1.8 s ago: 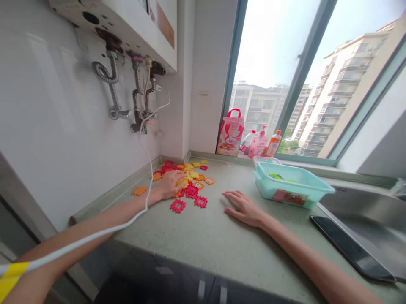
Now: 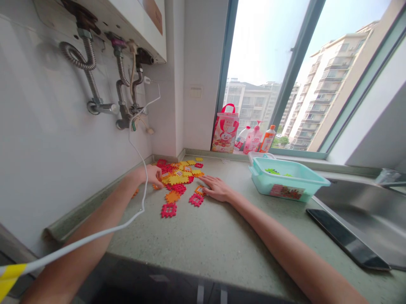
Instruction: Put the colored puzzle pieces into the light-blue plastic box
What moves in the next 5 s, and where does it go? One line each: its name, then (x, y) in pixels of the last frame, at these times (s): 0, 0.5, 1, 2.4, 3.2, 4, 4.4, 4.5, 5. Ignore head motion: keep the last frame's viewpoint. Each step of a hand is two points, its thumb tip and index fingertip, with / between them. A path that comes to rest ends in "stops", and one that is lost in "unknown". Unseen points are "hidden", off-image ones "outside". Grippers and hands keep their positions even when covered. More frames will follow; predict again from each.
orange puzzle piece: (135, 193) (135, 193) (135, 193) (135, 205) (226, 204) (225, 199) (226, 201) (226, 202) (253, 170)
left hand: (162, 186)/(159, 179) (175, 185)/(171, 182) (154, 185)/(153, 180) (140, 209)/(136, 200) (231, 202)/(221, 195) (225, 210)/(220, 198) (223, 209)/(220, 200) (223, 208)/(220, 200) (216, 187)/(216, 183)
right hand: (203, 189)/(198, 178) (207, 185)/(206, 185) (207, 184)/(207, 186) (221, 191)/(216, 188) (235, 195)/(230, 185) (229, 200)/(226, 190) (228, 211)/(223, 203) (229, 210)/(223, 203) (255, 176)/(251, 169)

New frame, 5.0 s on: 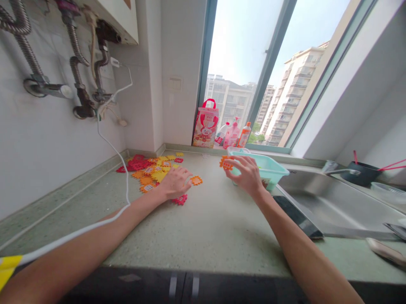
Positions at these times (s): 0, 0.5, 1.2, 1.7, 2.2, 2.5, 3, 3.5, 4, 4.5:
orange puzzle piece: (226, 163) (260, 166) hidden hidden hidden hidden hidden hidden hidden hidden
orange puzzle piece with white center: (196, 181) (196, 181) (193, 181) (206, 185) (210, 186) (204, 194) (206, 195) (211, 178) hidden hidden
solid orange puzzle piece: (145, 180) (145, 180) (145, 180) (145, 180) (145, 180) (145, 180) (144, 182) (144, 182) (151, 180) (182, 204)
left hand: (192, 182)/(193, 178) (193, 184)/(192, 182) (139, 183)/(138, 176) (140, 185)/(136, 180) (138, 183)/(133, 183) (132, 183)/(135, 173) (145, 188)/(150, 177) (143, 188)/(148, 176) (151, 186)/(153, 169) (173, 211)/(182, 182)
right hand: (228, 169)/(225, 163) (268, 159)/(272, 154) (199, 192)/(197, 182) (207, 189)/(209, 189) (209, 185)/(206, 183) (208, 191)/(205, 191) (210, 198)/(204, 193) (214, 182)/(210, 177) (247, 160)/(247, 154) (189, 201)/(181, 201)

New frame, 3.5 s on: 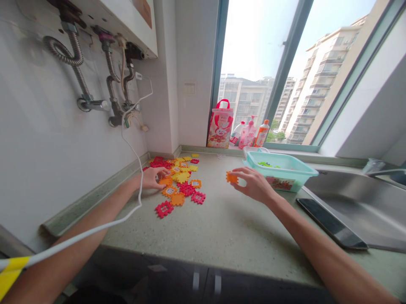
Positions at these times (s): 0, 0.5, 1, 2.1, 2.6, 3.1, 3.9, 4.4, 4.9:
hollow orange puzzle piece: (196, 183) (196, 183) (196, 183) (196, 183) (215, 185) (219, 185) (249, 154) hidden hidden
solid orange puzzle piece: (178, 199) (178, 199) (178, 199) (178, 199) (178, 199) (178, 199) (183, 192) (195, 192) (268, 151)
orange puzzle piece with white center: (169, 191) (169, 191) hidden (171, 189) (175, 187) (171, 185) (177, 192) (189, 192) hidden
solid orange puzzle piece: (166, 181) (173, 179) (204, 202) hidden hidden hidden hidden hidden hidden
left hand: (165, 186)/(169, 175) (173, 185)/(174, 169) (194, 208)/(202, 181) (170, 194)/(172, 186) (176, 193)/(176, 184) (172, 191)/(173, 183) (176, 200)/(179, 195) (188, 202)/(192, 193) (179, 171)/(182, 166)
right hand: (233, 182)/(228, 176) (268, 159)/(267, 153) (209, 200)/(201, 199) (208, 197)/(200, 184) (219, 190)/(220, 190) (222, 189)/(222, 189) (251, 161)/(249, 154) (215, 194)/(205, 182) (265, 155)/(266, 150)

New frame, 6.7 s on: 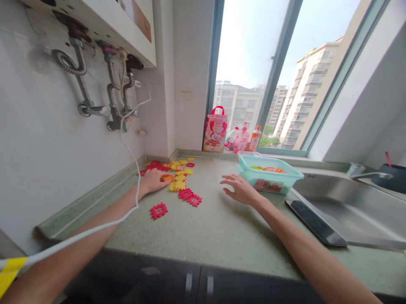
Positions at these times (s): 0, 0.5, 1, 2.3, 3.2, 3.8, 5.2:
orange puzzle piece: (167, 178) (170, 173) (191, 201) hidden hidden hidden hidden
red puzzle piece: (186, 194) (186, 194) hidden (162, 189) hidden hidden hidden
left hand: (171, 182)/(169, 175) (171, 179)/(171, 170) (187, 208)/(197, 195) (162, 187)/(163, 187) (187, 166)/(183, 163) (197, 192)/(201, 185) (190, 178)/(194, 177)
right hand: (225, 188)/(220, 185) (223, 187)/(217, 182) (199, 204)/(196, 205) (226, 182)/(221, 183) (219, 191)/(213, 189) (213, 195)/(208, 187) (215, 195)/(208, 186)

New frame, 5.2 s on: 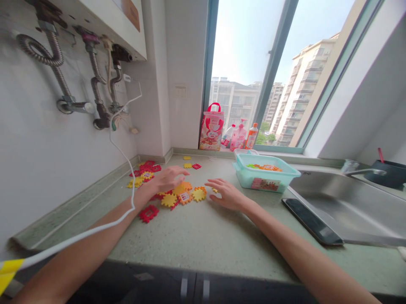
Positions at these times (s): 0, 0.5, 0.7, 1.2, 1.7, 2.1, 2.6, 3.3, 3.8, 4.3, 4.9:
yellow puzzle piece: (199, 194) (200, 198) (201, 198) (216, 186) stops
hollow orange puzzle piece: hidden hidden hidden (204, 195) (205, 195) (195, 197) (198, 196) hidden hidden hidden hidden
orange puzzle piece with white center: (185, 198) (185, 198) (185, 198) (185, 198) (185, 198) (185, 198) (197, 199) hidden hidden hidden hidden
solid orange puzzle piece: (186, 186) (186, 186) (186, 186) (186, 186) (186, 186) (186, 186) (186, 186) (190, 192) (194, 200) (194, 199) (258, 153)
orange puzzle piece with white center: hidden hidden hidden (181, 190) hidden hidden hidden hidden hidden hidden (194, 198)
left hand: (184, 179)/(189, 177) (180, 191)/(182, 187) (178, 180)/(179, 181) (181, 183)/(182, 181) (180, 193)/(185, 184) (186, 195)/(189, 186) (190, 196)/(190, 187) (191, 197)/(193, 190) (195, 204)/(199, 194) (195, 204)/(201, 188) (187, 196)/(188, 197)
right hand: (211, 196)/(204, 187) (206, 206)/(207, 202) (207, 205)/(206, 201) (221, 187)/(222, 186) (207, 201)/(207, 199) (195, 208)/(194, 201) (201, 202)/(199, 196) (241, 166)/(241, 157) (206, 202)/(205, 196) (203, 204)/(202, 197) (259, 158)/(263, 152)

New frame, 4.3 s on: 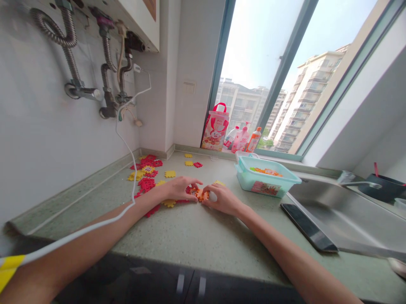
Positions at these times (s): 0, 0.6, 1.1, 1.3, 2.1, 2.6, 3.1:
solid orange puzzle piece: (203, 196) (265, 156) hidden hidden hidden hidden hidden
orange puzzle piece with white center: hidden (196, 195) (198, 195) (199, 195) (221, 171) (250, 163) hidden
left hand: (196, 201)/(203, 186) (189, 193)/(189, 194) (191, 194)/(196, 195) (192, 195)/(197, 196) (185, 190)/(194, 187) (185, 191)/(194, 189) (186, 187)/(194, 185)
right hand: (203, 202)/(203, 195) (263, 161)/(268, 156) (266, 160)/(266, 158) (241, 168)/(238, 163) (223, 178)/(222, 174) (268, 161)/(265, 161) (222, 184)/(219, 176)

